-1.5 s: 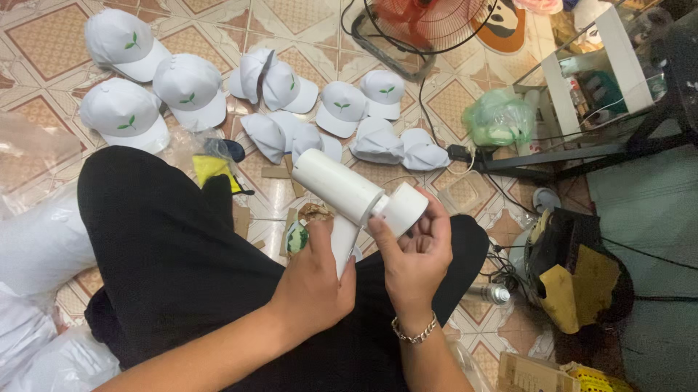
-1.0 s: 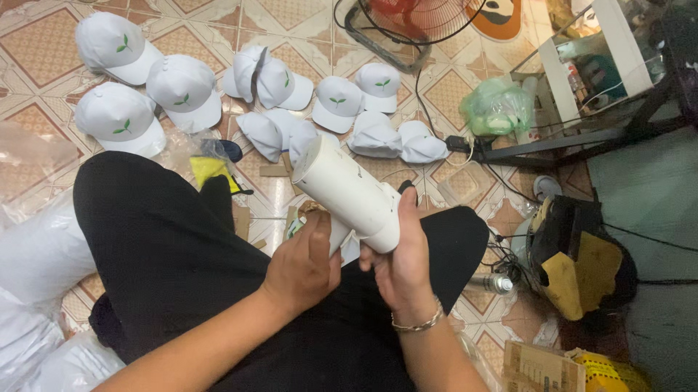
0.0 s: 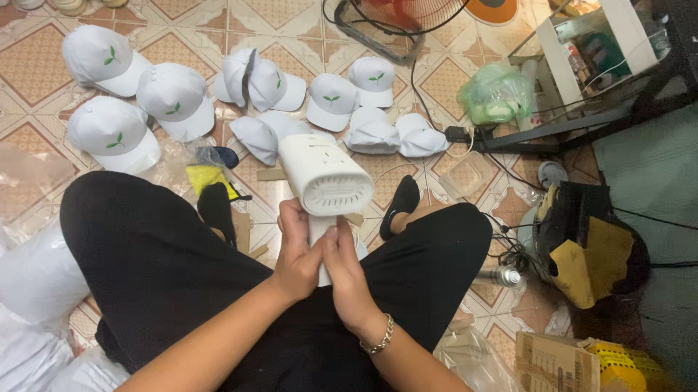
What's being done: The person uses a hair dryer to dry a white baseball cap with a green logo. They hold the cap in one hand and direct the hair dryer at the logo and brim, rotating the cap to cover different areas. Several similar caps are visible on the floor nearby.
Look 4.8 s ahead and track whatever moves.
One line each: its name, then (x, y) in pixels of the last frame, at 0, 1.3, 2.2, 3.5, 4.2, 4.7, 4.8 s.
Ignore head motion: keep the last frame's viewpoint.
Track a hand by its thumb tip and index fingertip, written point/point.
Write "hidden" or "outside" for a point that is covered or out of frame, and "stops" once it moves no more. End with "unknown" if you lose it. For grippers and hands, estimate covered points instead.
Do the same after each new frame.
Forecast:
white handheld dryer / steamer: (324, 187) (473, 57) (571, 96) (569, 35) (400, 46) (402, 50) (409, 45)
white baseball cap with green sprout logo: hidden (357, 210) (319, 210) (360, 68) (318, 14) (319, 26) (322, 30)
brown patterned cloth and green plush stuffing: (305, 222) (305, 222) (268, 214) hidden hidden hidden hidden
left hand: (330, 232)/(315, 203) (363, 185)/(340, 189) (315, 205)/(298, 203) (319, 81)/(326, 49) (292, 51)/(296, 21) (292, 55)/(305, 35) (293, 57)/(307, 37)
right hand: (332, 239)/(336, 211) (436, 75)/(450, 70) (551, 131)/(537, 113) (553, 84)/(536, 71) (381, 81)/(389, 72) (388, 85)/(395, 82) (391, 79)/(397, 80)

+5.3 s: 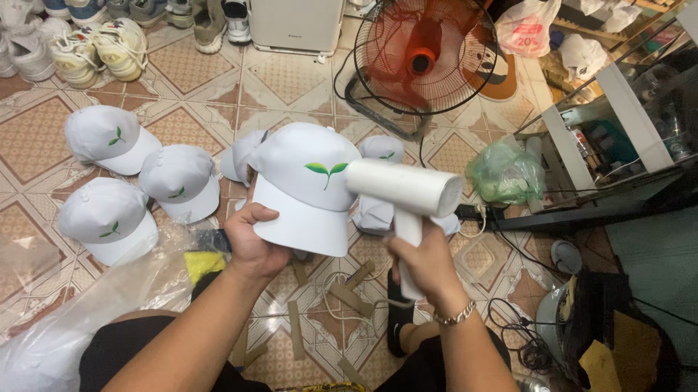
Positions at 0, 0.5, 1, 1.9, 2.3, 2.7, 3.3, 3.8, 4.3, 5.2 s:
white handheld dryer / steamer: (405, 195) (383, 203) (381, 205) (392, 202) (428, 193) (464, 180) (435, 184) (395, 196) (376, 209) (396, 193)
white baseball cap with green sprout logo: (303, 187) (298, 184) (295, 175) (299, 176) (314, 186) (345, 216) (304, 178) (309, 185) (315, 174) (321, 181)
left hand: (269, 212)/(286, 171) (265, 209)/(286, 175) (259, 209)/(282, 174) (258, 209)/(282, 180) (264, 212)/(292, 183) (290, 234)/(325, 209) (270, 210)/(276, 171) (298, 220)/(294, 167) (309, 229)/(309, 175) (310, 232)/(313, 180)
right hand: (388, 241)/(397, 226) (367, 251)/(375, 239) (366, 250)/(373, 239) (374, 246)/(377, 240) (381, 228)/(396, 220) (393, 210)/(423, 208) (413, 212)/(414, 206) (376, 232)/(379, 217) (364, 242)/(371, 225) (379, 228)/(383, 221)

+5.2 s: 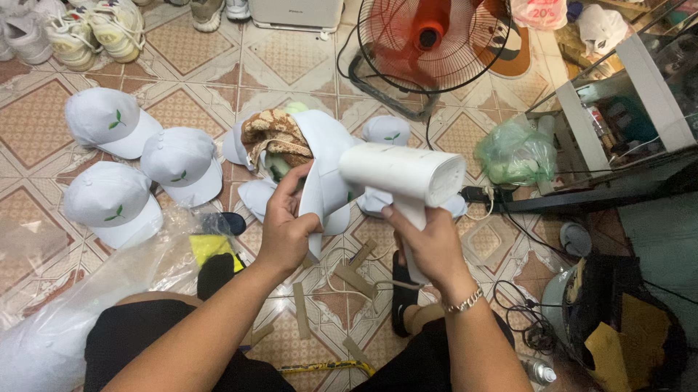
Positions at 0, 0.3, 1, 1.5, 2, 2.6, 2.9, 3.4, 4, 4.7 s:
white handheld dryer / steamer: (402, 181) (383, 195) (388, 194) (409, 186) (421, 178) (415, 186) (430, 176) (409, 194) (423, 181) (413, 182)
white baseball cap with green sprout logo: (325, 169) (320, 166) (317, 169) (324, 172) (327, 174) (328, 171) (329, 172) (321, 171) (328, 175) (336, 184)
brown patterned cloth and green plush stuffing: (274, 138) (272, 144) (270, 139) (277, 133) (284, 129) (287, 127) (286, 125) (278, 123) (282, 128) (293, 140)
left hand: (314, 221)/(317, 168) (313, 218)/(313, 164) (306, 219)/(310, 165) (302, 223)/(311, 166) (294, 220)/(309, 164) (296, 222)/(314, 158) (292, 222)/(310, 157) (285, 220)/(307, 154) (292, 224)/(310, 160) (305, 229)/(327, 174)
right hand: (385, 217)/(389, 210) (373, 231)/(375, 217) (374, 228)/(380, 221) (399, 218)/(401, 209) (409, 210)/(410, 208) (405, 215)/(411, 208) (412, 208)/(415, 204) (406, 227)/(412, 215) (407, 221)/(413, 213) (401, 221)/(407, 212)

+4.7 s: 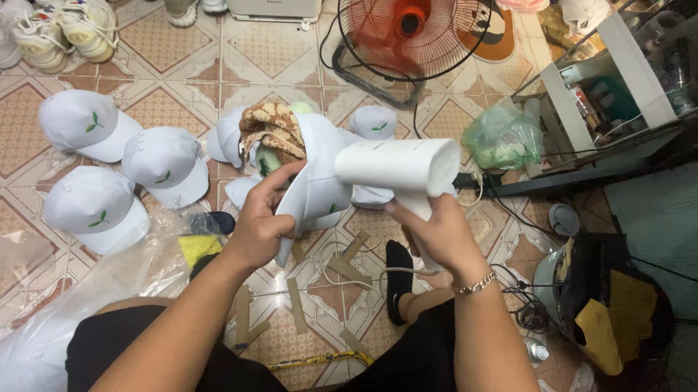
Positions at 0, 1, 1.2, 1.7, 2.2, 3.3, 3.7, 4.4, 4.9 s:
white handheld dryer / steamer: (398, 171) (377, 189) (395, 169) (373, 190) (467, 150) (451, 138) (468, 149) (386, 184) (372, 196)
white baseball cap with green sprout logo: (318, 176) (308, 172) (313, 180) (301, 178) (315, 181) (329, 161) (348, 176) (292, 163) (288, 166)
brown patterned cloth and green plush stuffing: (270, 133) (267, 136) (264, 138) (258, 145) hidden hidden hidden (229, 166) (234, 168)
left hand: (289, 225)/(309, 167) (287, 224)/(306, 165) (288, 222)/(301, 163) (286, 222)/(295, 159) (245, 203)/(280, 143) (325, 172)/(332, 166) (309, 179)/(314, 168) (284, 174)/(294, 174) (292, 182)/(302, 178)
right hand: (387, 211)/(394, 202) (378, 228)/(381, 212) (383, 210)/(390, 211) (364, 228)/(367, 203) (428, 175)/(426, 180) (412, 160)/(414, 161) (436, 180)/(430, 179) (366, 226)/(373, 210) (356, 226)/(366, 202)

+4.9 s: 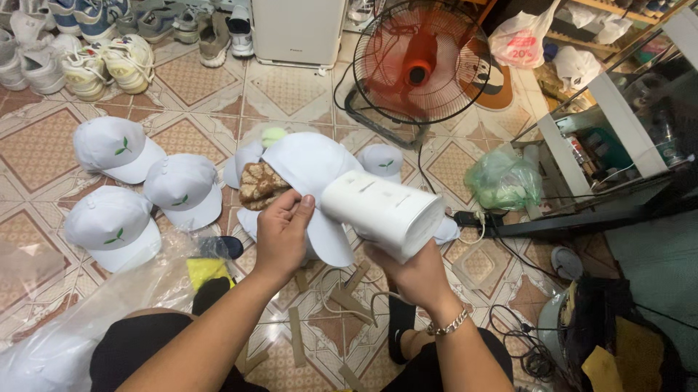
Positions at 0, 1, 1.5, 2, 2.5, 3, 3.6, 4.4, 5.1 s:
white handheld dryer / steamer: (383, 215) (391, 204) (398, 200) (400, 198) (391, 205) (404, 195) (456, 182) (440, 189) (378, 212)
white baseball cap with green sprout logo: (309, 185) (316, 189) (314, 192) (314, 191) (312, 189) (314, 190) (340, 215) (339, 201) (300, 177)
left hand: (311, 199)/(320, 197) (319, 211)/(327, 203) (321, 215)/(325, 211) (320, 214)/(327, 206) (318, 212)/(325, 203) (316, 210)/(324, 204) (287, 191)/(307, 175) (316, 240)/(331, 206) (269, 218)/(287, 178)
right hand: (368, 242)/(377, 221) (382, 242)/(390, 228) (382, 243)/(391, 229) (385, 240)/(393, 228) (384, 246)/(391, 231) (384, 239)/(394, 226) (428, 201)/(422, 201) (408, 203)/(402, 202) (369, 250)/(377, 227)

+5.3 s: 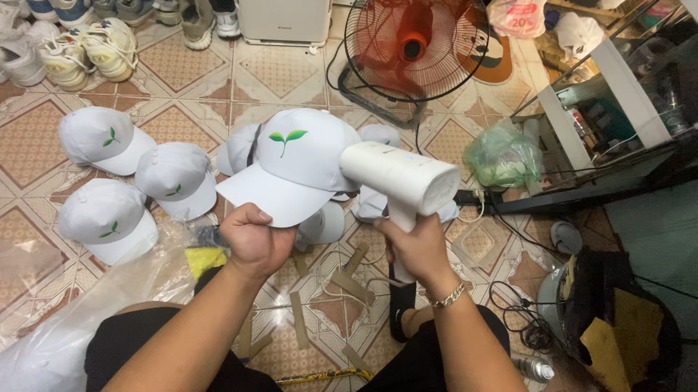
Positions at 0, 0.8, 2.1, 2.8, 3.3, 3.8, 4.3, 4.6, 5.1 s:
white handheld dryer / steamer: (399, 181) (393, 187) (373, 198) (383, 199) (393, 193) (383, 199) (362, 212) (460, 165) (440, 175)
white baseball cap with green sprout logo: (292, 164) (290, 163) (282, 168) (287, 169) (288, 173) (285, 173) (281, 168) (314, 171) (338, 171)
left hand: (261, 213)/(281, 169) (261, 214)/(273, 165) (272, 222)/(282, 209) (271, 225)/(278, 212) (284, 229)/(282, 234) (283, 224)/(286, 224) (265, 217)/(275, 185) (207, 169)/(269, 150) (300, 197)/(308, 162)
right hand: (373, 224)/(382, 211) (372, 231)/(380, 221) (369, 234)/(377, 205) (380, 237)/(385, 219) (384, 238)/(390, 213) (380, 239)/(377, 210) (371, 243)/(374, 209) (418, 190)/(427, 186) (402, 198)/(400, 196)

